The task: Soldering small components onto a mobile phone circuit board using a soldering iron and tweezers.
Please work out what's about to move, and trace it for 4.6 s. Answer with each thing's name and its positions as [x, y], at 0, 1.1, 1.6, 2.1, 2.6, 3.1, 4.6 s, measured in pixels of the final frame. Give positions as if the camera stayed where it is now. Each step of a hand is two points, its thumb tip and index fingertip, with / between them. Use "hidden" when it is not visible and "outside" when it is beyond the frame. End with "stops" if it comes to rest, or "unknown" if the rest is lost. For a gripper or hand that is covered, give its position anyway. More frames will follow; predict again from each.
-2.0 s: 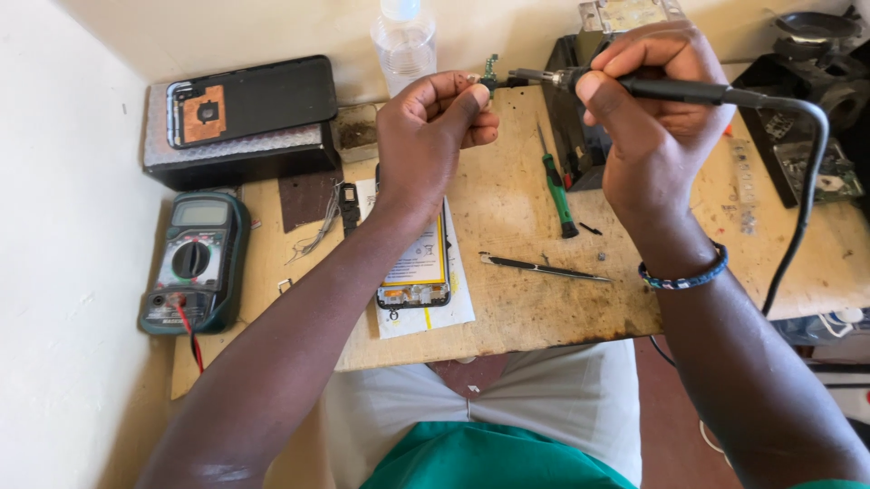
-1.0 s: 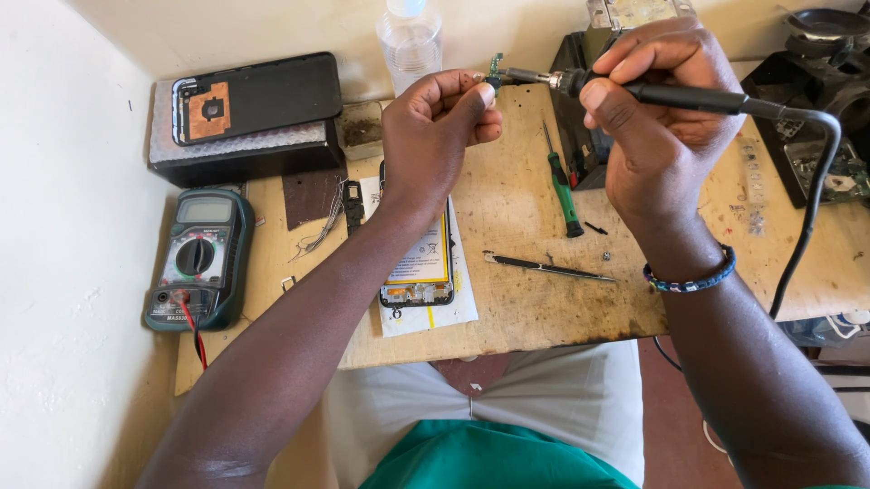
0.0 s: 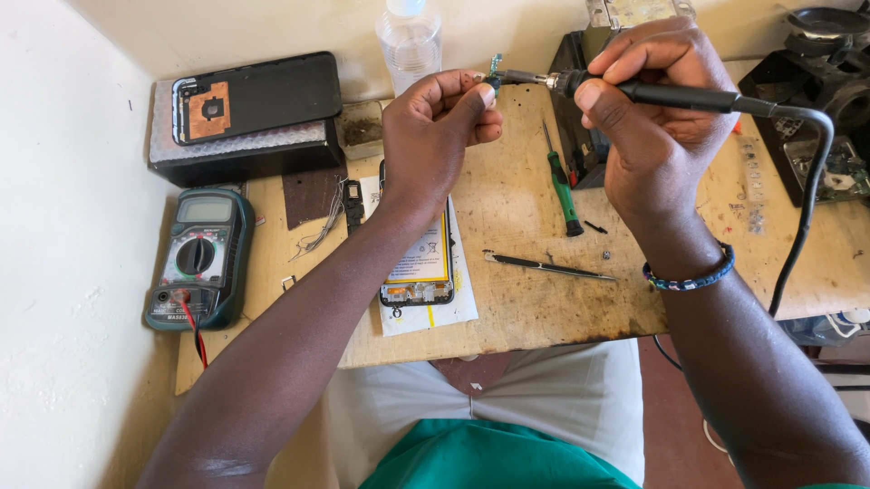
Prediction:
black soldering iron: [654, 94] [662, 87] [670, 79] [673, 82] [665, 89] stops
right hand: [581, 82]/[616, 84] [604, 66]/[635, 74] [604, 65]/[639, 68] [608, 70]/[647, 72] [591, 76]/[628, 79] stops

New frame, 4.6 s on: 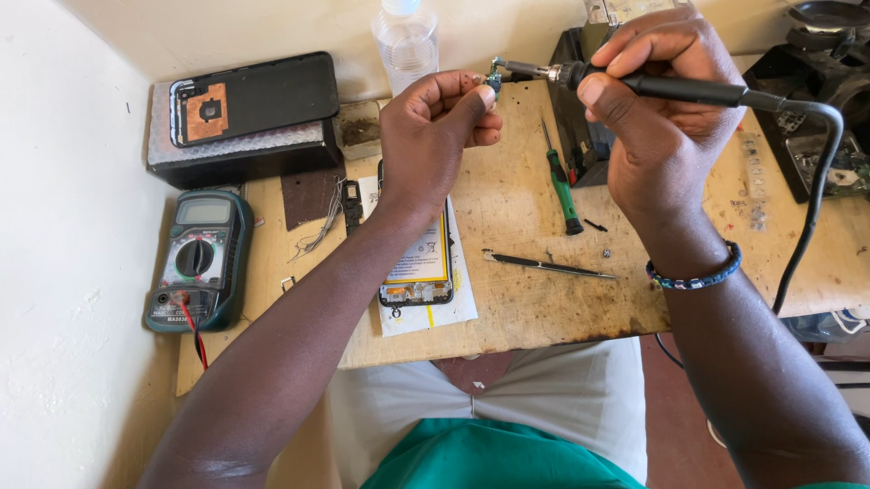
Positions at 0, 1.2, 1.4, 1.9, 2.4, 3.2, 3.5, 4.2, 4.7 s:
black soldering iron: [657, 87] [666, 70] [666, 70] [666, 71] [666, 71] [648, 75] [626, 82] [617, 84] [611, 80]
small green circuit board: [493, 79] [503, 77] [519, 79] [527, 86] [527, 86] [529, 88] [530, 92] [532, 100] [533, 100]
left hand: [487, 92]/[488, 89] [495, 91]/[494, 77] [506, 87]/[503, 81] [515, 97]/[512, 98] [517, 99]/[514, 100] [518, 101]/[516, 102] [522, 104]/[519, 104] [525, 112]/[523, 112] [530, 114]/[525, 113]
right hand: [584, 75]/[620, 77] [603, 54]/[631, 57] [604, 54]/[634, 58] [602, 55]/[635, 59] [601, 54]/[634, 60] [585, 59]/[624, 60] [567, 68]/[581, 67] [570, 76]/[578, 64] [561, 79]/[578, 58]

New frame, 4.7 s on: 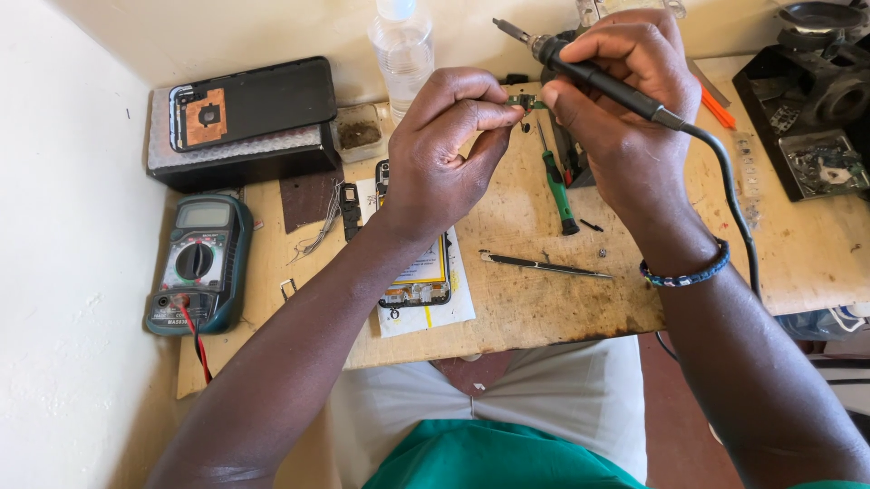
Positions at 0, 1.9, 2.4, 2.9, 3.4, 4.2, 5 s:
black soldering iron: [602, 82] hidden [694, 38] [666, 58] [670, 52] [683, 35] [651, 87]
small green circuit board: [526, 102] [535, 103] [500, 96] [492, 90] [494, 101] stops
left hand: [522, 115]/[518, 114] [531, 119]/[524, 109] [503, 111]/[500, 96] [495, 107]/[488, 92] [495, 121]/[490, 102] [497, 117]/[491, 103] [495, 112]/[489, 102]
right hand: [553, 81]/[569, 60] outside [617, 19]/[655, 19] [612, 49]/[655, 45] [600, 68]/[639, 54] [635, 49]/[666, 35] [600, 106]/[638, 83]

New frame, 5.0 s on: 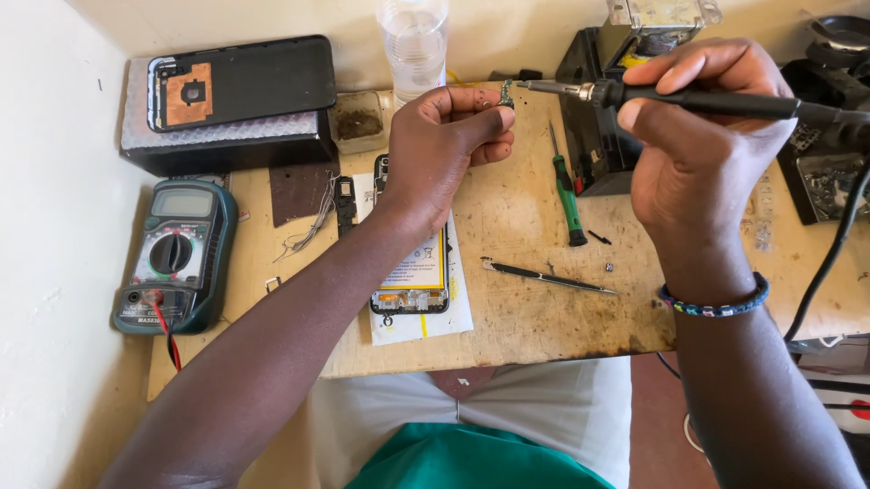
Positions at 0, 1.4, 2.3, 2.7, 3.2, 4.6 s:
black soldering iron: [687, 101] [675, 117] [670, 125] stops
right hand: [627, 116]/[672, 95] [611, 124]/[650, 108] [608, 127]/[639, 119] [607, 128]/[639, 122] stops

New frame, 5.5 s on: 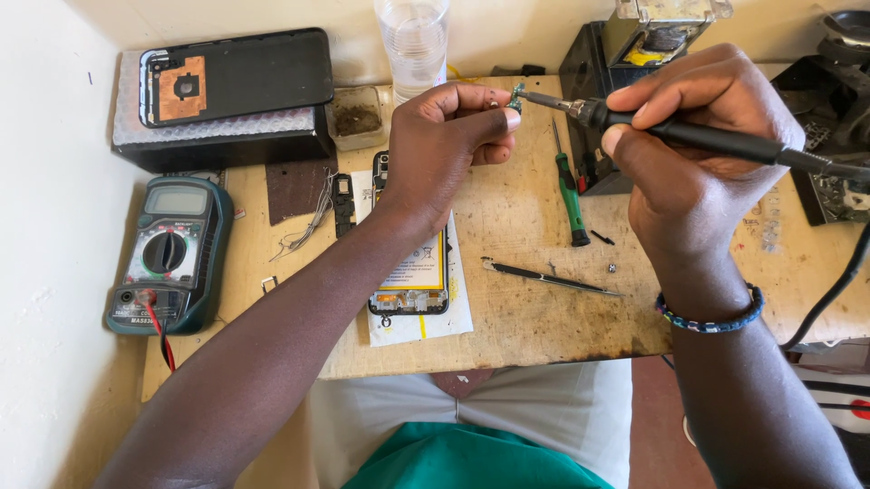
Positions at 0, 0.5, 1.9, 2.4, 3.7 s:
black soldering iron: [682, 130] [688, 131] [565, 94] [533, 80] [551, 72]
small green circuit board: [515, 99] [517, 102] [502, 190] stops
left hand: [514, 112]/[513, 103] [514, 115]/[515, 105] [245, 197]/[258, 213] [235, 186]/[250, 198] [323, 183]/[282, 188]
right hand: [612, 134]/[645, 127] [615, 133]/[652, 125] [517, 85]/[549, 79] [492, 64]/[514, 74] [508, 55]/[528, 65]

